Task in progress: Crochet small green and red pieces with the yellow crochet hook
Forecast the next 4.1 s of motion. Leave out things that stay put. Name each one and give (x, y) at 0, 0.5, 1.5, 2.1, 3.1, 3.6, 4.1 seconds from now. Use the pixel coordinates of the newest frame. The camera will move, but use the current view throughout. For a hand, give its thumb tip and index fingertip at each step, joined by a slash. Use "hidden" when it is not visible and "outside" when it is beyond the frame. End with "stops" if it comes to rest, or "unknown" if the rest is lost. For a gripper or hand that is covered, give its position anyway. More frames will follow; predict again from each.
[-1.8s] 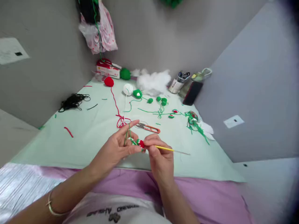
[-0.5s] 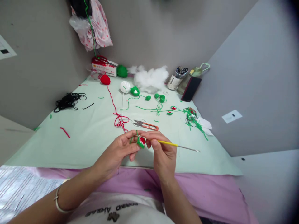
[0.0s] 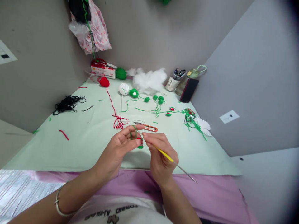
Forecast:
yellow crochet hook: (165, 156) (180, 129) (166, 110) (159, 114) (162, 113) stops
small green and red crochet piece with green yarn: (140, 142) (150, 127) (149, 110) (144, 114) stops
left hand: (144, 138)/(145, 127) (148, 133)/(149, 140) (150, 110)/(150, 109) (146, 109)/(145, 110) (144, 111)/(139, 111) (140, 109)/(141, 104) (138, 105)/(140, 103)
right hand: (147, 143)/(144, 139) (164, 122)/(159, 120) (154, 106)/(150, 104) (146, 112)/(147, 112) (147, 112)/(151, 112) stops

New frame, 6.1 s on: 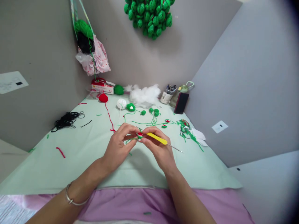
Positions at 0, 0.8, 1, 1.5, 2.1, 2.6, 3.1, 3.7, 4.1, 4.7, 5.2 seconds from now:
yellow crochet hook: (158, 139) (159, 147) (155, 153) (155, 155) (159, 157) (164, 158) (165, 153) (164, 160) (163, 163) (157, 176) (161, 183)
small green and red crochet piece with green yarn: (140, 136) (143, 141) (140, 141) (141, 142) (141, 145) (146, 145) (147, 146) (145, 147) (143, 147) (138, 145) (140, 144)
left hand: (137, 139)/(141, 134) (141, 144)/(141, 141) (138, 142)/(141, 141) (139, 145)/(141, 142) (141, 139)/(141, 142) (141, 142)/(138, 141) (129, 133)/(128, 122) (142, 148)/(148, 143) (146, 147)/(149, 139) (140, 146)/(141, 134) (136, 147)/(143, 139)
right hand: (142, 138)/(144, 135) (144, 141)/(145, 140) (142, 143)/(142, 141) (142, 144)/(140, 141) (145, 147)/(141, 143) (148, 145)/(149, 146) (149, 145)/(151, 144) (147, 149)/(149, 149) (146, 151)/(146, 148) (146, 160)/(140, 155) (147, 163)/(141, 160)

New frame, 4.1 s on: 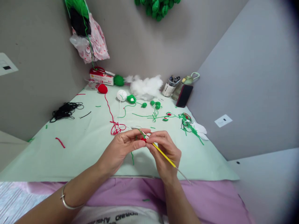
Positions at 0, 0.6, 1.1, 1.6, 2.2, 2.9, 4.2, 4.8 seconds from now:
yellow crochet hook: (164, 155) (158, 168) (162, 175) (166, 166) (163, 172) (172, 153) (161, 164) (161, 166)
small green and red crochet piece with green yarn: (143, 139) (138, 137) (140, 136) (140, 134) (139, 136) (142, 135) (138, 141) (136, 140)
left hand: (147, 139)/(150, 131) (140, 138)/(142, 126) (136, 139)/(144, 131) (136, 140)/(148, 138) (139, 138)/(139, 123) (139, 140)/(150, 139) (143, 141)/(139, 124) (140, 140)/(140, 124)
right hand: (147, 143)/(146, 140) (147, 152)/(141, 147) (148, 155)/(142, 152) (150, 149)/(143, 148) (148, 155)/(141, 150) (151, 142)/(146, 147) (144, 151)/(142, 149) (146, 154)/(144, 152)

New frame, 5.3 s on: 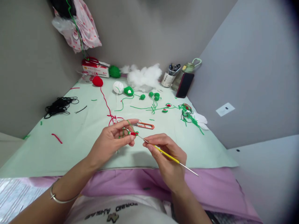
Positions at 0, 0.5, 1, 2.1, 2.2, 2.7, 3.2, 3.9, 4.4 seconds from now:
yellow crochet hook: (167, 154) (168, 151) (169, 146) (168, 145) (168, 145) (174, 144) (175, 148) (174, 147) (174, 143)
small green and red crochet piece with green yarn: (134, 134) (135, 135) (135, 136) (137, 139) (138, 139) (140, 140) (138, 139) (139, 139) (140, 140)
left hand: (137, 135)/(140, 121) (139, 135)/(140, 121) (138, 136)/(141, 124) (140, 139)/(145, 126) (140, 140)/(146, 127) (142, 140)/(145, 128) stops
right hand: (148, 147)/(148, 144) (150, 141)/(151, 143) (151, 138)/(151, 142) (152, 139)/(155, 145) (153, 139)/(155, 144) (156, 140)/(155, 138) (155, 142)/(153, 143) (155, 142)/(153, 142) (158, 140)/(157, 141)

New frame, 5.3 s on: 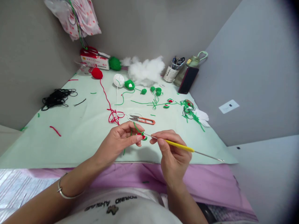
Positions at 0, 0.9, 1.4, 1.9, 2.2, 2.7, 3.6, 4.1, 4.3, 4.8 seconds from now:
yellow crochet hook: (178, 146) (179, 146) (178, 145) (178, 145) (177, 145) (176, 146) (173, 151) (178, 150) (175, 148) (176, 149)

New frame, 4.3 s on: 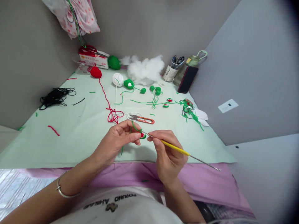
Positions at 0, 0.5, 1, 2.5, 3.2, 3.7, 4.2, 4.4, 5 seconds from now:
yellow crochet hook: (174, 147) (175, 148) (170, 152) (165, 170) (168, 169) (166, 162) (152, 169) (168, 156) (159, 167)
left hand: (143, 134)/(139, 131) (143, 134)/(139, 132) (143, 135)/(141, 131) (139, 134)/(136, 114) (137, 136)/(137, 118) (140, 133)/(139, 119) (144, 134)/(144, 120) (143, 135)/(143, 118) (140, 132)/(140, 118)
right hand: (155, 139)/(152, 138) (155, 139)/(152, 138) (150, 140)/(147, 138) (150, 154)/(143, 146) (149, 151)/(143, 146) (148, 146)/(144, 141) (142, 144)/(136, 142) (148, 142)/(143, 139) (146, 145)/(139, 140)

